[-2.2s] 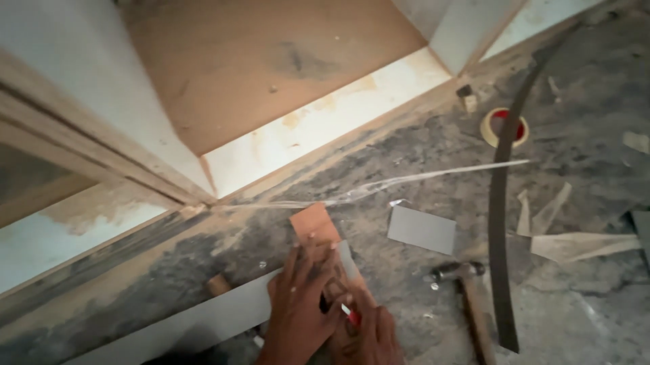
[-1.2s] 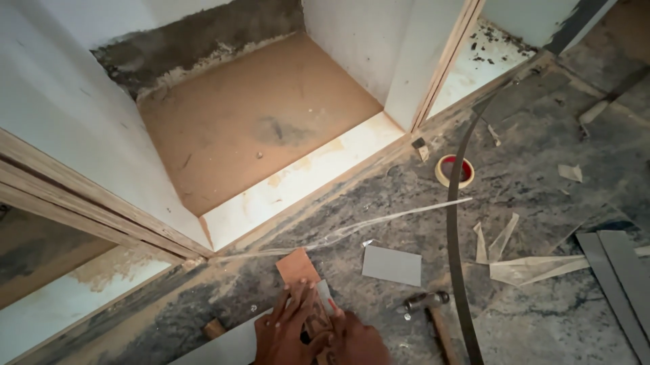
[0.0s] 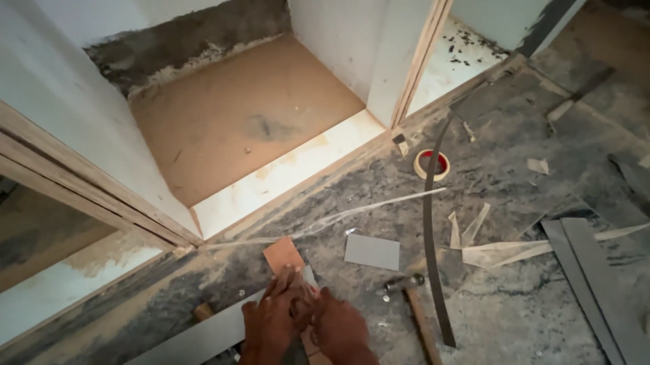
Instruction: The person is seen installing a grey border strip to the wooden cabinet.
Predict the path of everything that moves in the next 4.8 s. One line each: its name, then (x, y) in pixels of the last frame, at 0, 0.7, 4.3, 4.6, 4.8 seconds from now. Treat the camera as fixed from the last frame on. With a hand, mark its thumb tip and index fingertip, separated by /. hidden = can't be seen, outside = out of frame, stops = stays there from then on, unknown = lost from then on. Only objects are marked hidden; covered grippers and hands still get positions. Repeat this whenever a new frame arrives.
long grey laminate strip: (213, 337) (195, 330) (254, 196) stops
plywood block with black lettering: (305, 322) (305, 316) (300, 309) (307, 326) (305, 328)
left hand: (312, 308)/(297, 270) (305, 309)/(294, 267) (298, 286)/(283, 257) (319, 323)/(293, 274) (324, 343)/(297, 277)
right hand: (317, 309)/(325, 299) (325, 299)/(336, 299) unknown

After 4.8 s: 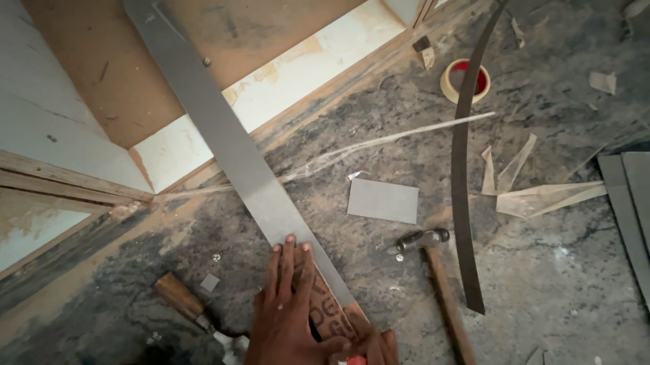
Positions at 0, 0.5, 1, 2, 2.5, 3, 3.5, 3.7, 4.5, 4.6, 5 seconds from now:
long grey laminate strip: (236, 150) (234, 154) (246, 166) (260, 166) (249, 136) (242, 161) (248, 162) (236, 155) (239, 141) (239, 147) (246, 135)
plywood block with black lettering: (325, 312) (340, 324) (346, 323) (351, 326) (332, 331) (313, 336) stops
red utility knife: hidden (380, 316) (366, 318) (359, 298) hidden hidden hidden hidden hidden hidden hidden
left hand: (353, 332)/(307, 247) (359, 347)/(310, 248) (365, 343)/(313, 248) (357, 334)/(317, 244) (339, 281)/(311, 219) (295, 311)/(279, 277) (316, 312)/(293, 287) (306, 298)/(287, 273) (326, 282)/(326, 288) (328, 285)/(330, 285) (308, 257)/(320, 268)

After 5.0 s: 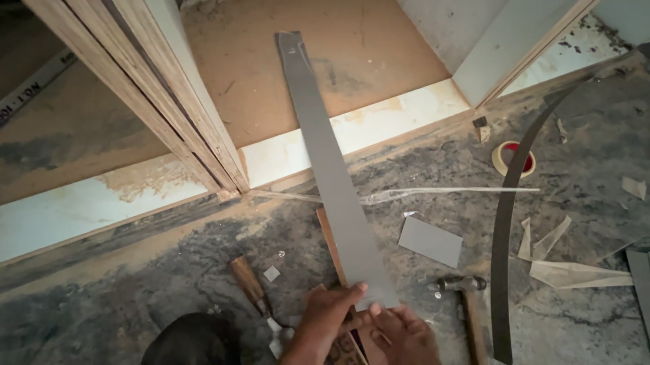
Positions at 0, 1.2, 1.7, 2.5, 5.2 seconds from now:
long grey laminate strip: (329, 167) (346, 170) (360, 174) outside (139, 28)
left hand: (361, 284)/(366, 299) (377, 267)/(379, 285) (374, 312)/(377, 308) (201, 216)/(166, 200) (182, 204)/(172, 184)
right hand: (378, 310)/(380, 311) (390, 305)/(386, 299) (394, 238)/(397, 223) (161, 114)/(170, 98) unknown

